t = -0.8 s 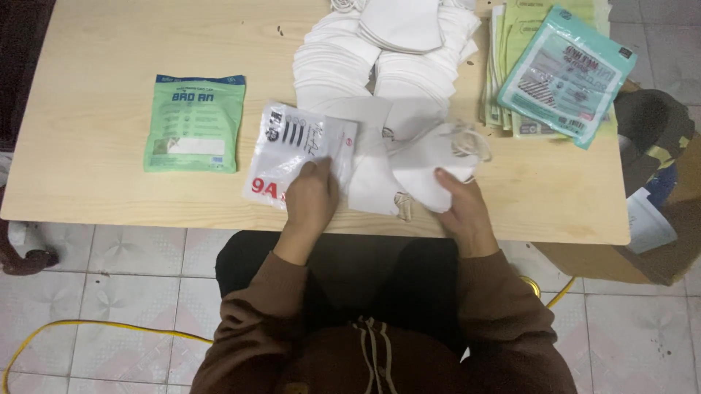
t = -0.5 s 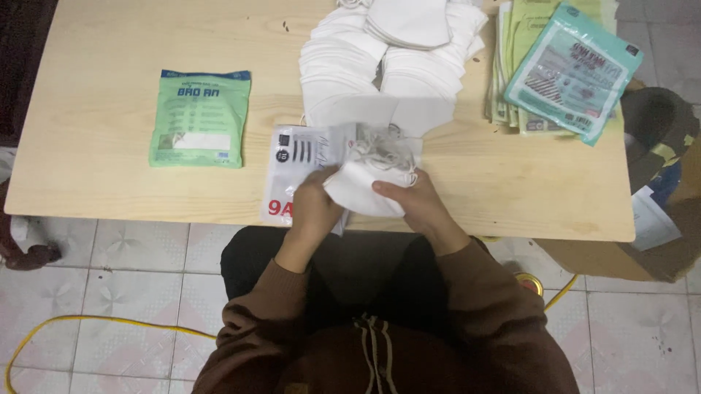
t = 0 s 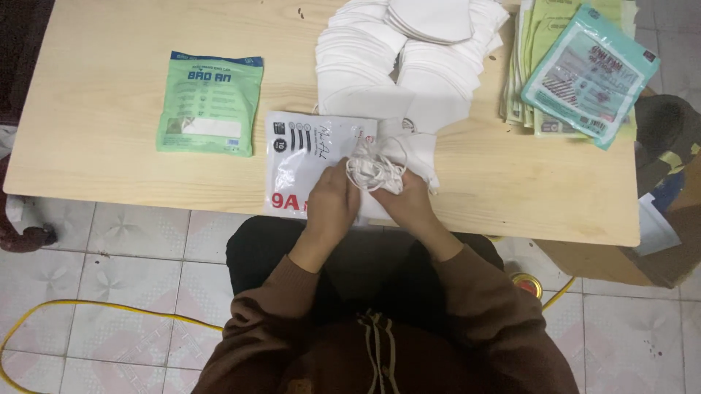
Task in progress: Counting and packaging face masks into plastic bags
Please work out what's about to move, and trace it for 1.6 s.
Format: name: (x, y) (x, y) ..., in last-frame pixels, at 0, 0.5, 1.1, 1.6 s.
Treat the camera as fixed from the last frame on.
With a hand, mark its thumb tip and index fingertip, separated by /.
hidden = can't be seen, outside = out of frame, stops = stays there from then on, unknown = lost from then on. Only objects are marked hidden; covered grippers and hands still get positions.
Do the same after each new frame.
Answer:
white 9A mask plastic bag: (320, 164) (332, 177) (350, 213) (295, 162)
small bunch of white face masks: (375, 181) hidden hidden (305, 177)
left hand: (351, 176)/(348, 160) (383, 214)/(381, 196) (306, 206)/(260, 152) (274, 179)/(266, 163)
right hand: (367, 185)/(374, 166) (359, 182)/(358, 168) (391, 163)/(399, 145) (375, 169)/(394, 128)

